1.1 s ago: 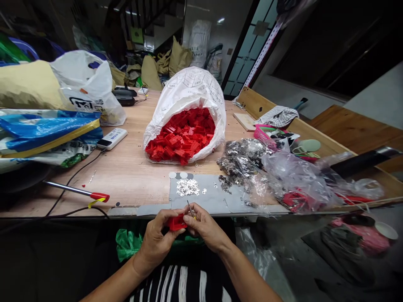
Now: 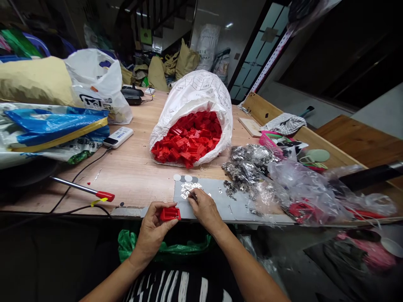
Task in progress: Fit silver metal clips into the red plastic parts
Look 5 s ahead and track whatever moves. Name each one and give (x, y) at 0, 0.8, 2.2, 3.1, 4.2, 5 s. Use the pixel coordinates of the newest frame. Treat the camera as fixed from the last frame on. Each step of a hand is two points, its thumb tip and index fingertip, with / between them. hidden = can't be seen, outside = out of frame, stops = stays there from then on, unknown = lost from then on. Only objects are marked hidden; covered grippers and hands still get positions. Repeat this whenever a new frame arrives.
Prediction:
red plastic part: (169, 214) (179, 216) (178, 206) (173, 208) (182, 227) hidden
small yellow-handled screwdriver: (193, 196) (196, 213) (190, 214) (192, 211) (192, 220) (198, 186)
left hand: (176, 218)/(169, 208) (183, 226)/(183, 206) (179, 213)/(186, 198) (181, 214)/(179, 202) (179, 220)/(176, 225) (181, 239)/(182, 230)
right hand: (192, 198)/(190, 199) (185, 215)/(190, 214) (191, 215)/(186, 215) (193, 215)/(187, 210) (192, 214)/(186, 221) (190, 160)/(189, 155)

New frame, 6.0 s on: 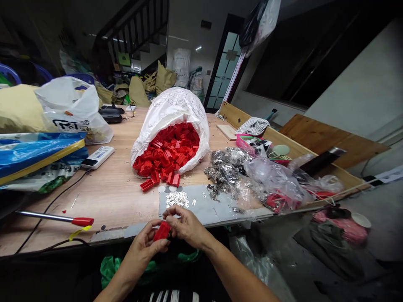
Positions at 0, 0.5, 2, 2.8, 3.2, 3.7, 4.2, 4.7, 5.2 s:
red plastic part: (162, 232) (161, 230) (165, 243) (164, 245) (166, 244) (170, 253) (169, 233) (169, 244) (161, 230)
small yellow-handled screwdriver: (176, 217) (207, 194) (176, 227) (176, 231) (178, 224) (181, 229) (186, 221) (186, 232) (183, 211)
left hand: (167, 236)/(165, 223) (161, 229)/(159, 215) (162, 231)/(169, 232) (162, 234)/(166, 234) (165, 232)/(165, 233) (170, 236)/(170, 239) (174, 245)/(172, 223) (170, 251)/(173, 237) (163, 236)/(162, 221)
right hand: (168, 215)/(168, 216) (206, 196)/(205, 196) (173, 231)/(168, 232) (173, 234)/(166, 235) (172, 231)/(174, 233) (173, 242)/(176, 235) (175, 226)/(181, 224) (177, 243)/(176, 232) (176, 214)/(175, 213)

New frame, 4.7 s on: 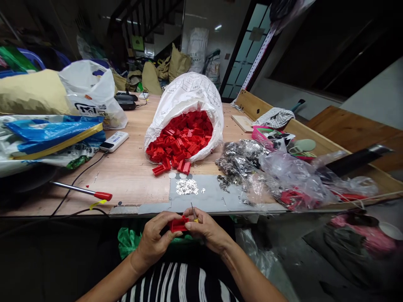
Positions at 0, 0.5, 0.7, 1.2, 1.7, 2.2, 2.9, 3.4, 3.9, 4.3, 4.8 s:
red plastic part: (179, 225) (172, 212) (169, 210) (168, 209) (170, 210) (173, 212) (174, 199) (175, 199) (175, 199) (170, 200) (175, 209)
small yellow-handled screwdriver: (195, 216) (193, 198) (187, 190) (188, 196) (187, 209) (188, 213) (191, 207) (186, 206) (182, 205) (190, 204) (187, 210)
left hand: (180, 230)/(183, 219) (174, 217)/(173, 204) (171, 214)/(170, 200) (171, 213)/(166, 203) (171, 209)/(170, 195) (172, 211)/(173, 197) (176, 204)/(179, 193) (177, 205)/(181, 192) (178, 204)/(182, 193) (175, 202)/(174, 194) (171, 203)/(175, 203)
right hand: (187, 224)/(186, 215) (186, 199)/(185, 198) (185, 192)/(184, 192) (183, 196)/(183, 197) (182, 212)/(179, 213) (182, 220)/(179, 215) (189, 207)/(184, 205) (186, 206)/(181, 205) (185, 206)/(180, 206) (189, 207)/(183, 201) (183, 214)/(177, 203)

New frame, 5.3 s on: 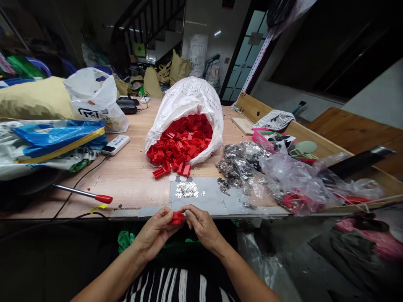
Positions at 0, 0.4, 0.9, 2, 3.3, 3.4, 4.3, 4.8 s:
red plastic part: (177, 218) (177, 232) hidden hidden hidden hidden hidden hidden
red plastic part: (159, 173) (159, 173) (161, 172) (175, 207) (179, 223) (179, 224) (173, 216) (170, 212)
small yellow-handled screwdriver: (186, 216) (208, 193) (209, 193) (192, 206) (195, 212) (195, 215) (203, 191) (202, 189)
left hand: (175, 213)/(174, 217) (174, 234)/(176, 238) (164, 183)/(163, 173) (172, 212)/(175, 204) (180, 226)/(183, 218) (180, 229)/(183, 220) (173, 220)/(169, 210) (172, 216)/(169, 206)
right hand: (187, 210)/(180, 212) (205, 196)/(206, 196) (206, 192)/(206, 193) (187, 206)/(185, 206) (184, 217)/(190, 212) (184, 221)/(188, 212) (202, 193)/(200, 193) (200, 191)/(199, 192)

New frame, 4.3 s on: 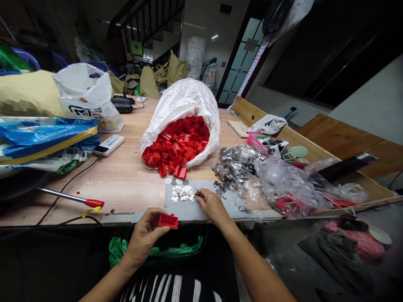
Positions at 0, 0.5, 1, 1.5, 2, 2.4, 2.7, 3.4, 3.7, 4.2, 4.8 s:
red plastic part: (168, 221) (165, 217) (173, 211) (174, 214) (173, 213) (172, 206) (172, 206) (172, 206) (163, 208) (167, 217) (170, 242)
small yellow-handled screwdriver: (199, 195) (198, 193) (195, 205) (187, 221) (194, 215) (189, 214) (185, 213) (180, 212) (184, 211) (179, 217) (189, 190)
left hand: (168, 225)/(165, 215) (168, 222)/(165, 211) (173, 211)/(172, 199) (174, 212)/(177, 198) (177, 218)/(176, 200) (174, 213)/(180, 199) (174, 213)/(179, 200) (175, 213)/(178, 201) (170, 212)/(169, 200) (164, 211)/(168, 210) (169, 243)/(170, 247)
right hand: (198, 197)/(196, 196) (196, 194)/(195, 196) (186, 206)/(187, 209) (184, 221)/(181, 224) (188, 217)/(181, 209) (186, 214)/(181, 211) (184, 214)/(179, 212) (183, 213)/(178, 212) (183, 215)/(177, 209) (176, 221)/(168, 210) (185, 192)/(182, 188)

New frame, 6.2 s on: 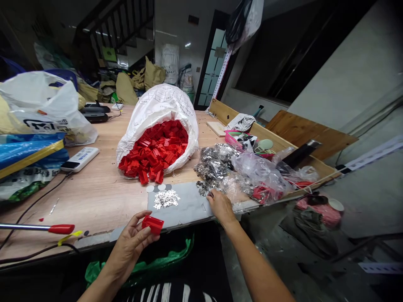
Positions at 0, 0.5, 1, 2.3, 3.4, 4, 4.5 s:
red plastic part: (152, 225) (152, 226) (151, 230) (146, 241) (148, 242) (155, 230) (155, 236)
small yellow-handled screwdriver: (210, 195) (204, 203) (168, 223) (159, 231) (168, 223) (172, 218) (172, 224)
left hand: (151, 223)/(150, 211) (154, 234)/(151, 217) (153, 237)/(153, 221) (147, 232)/(156, 233) (148, 229)/(158, 222) (148, 221)/(158, 212) (158, 242)/(160, 226)
right hand: (209, 196)/(209, 197) (197, 201)/(197, 201) (165, 225)/(161, 227) (158, 232)/(151, 232) (158, 232)/(159, 232) (161, 225)/(167, 219) (161, 233)/(163, 223)

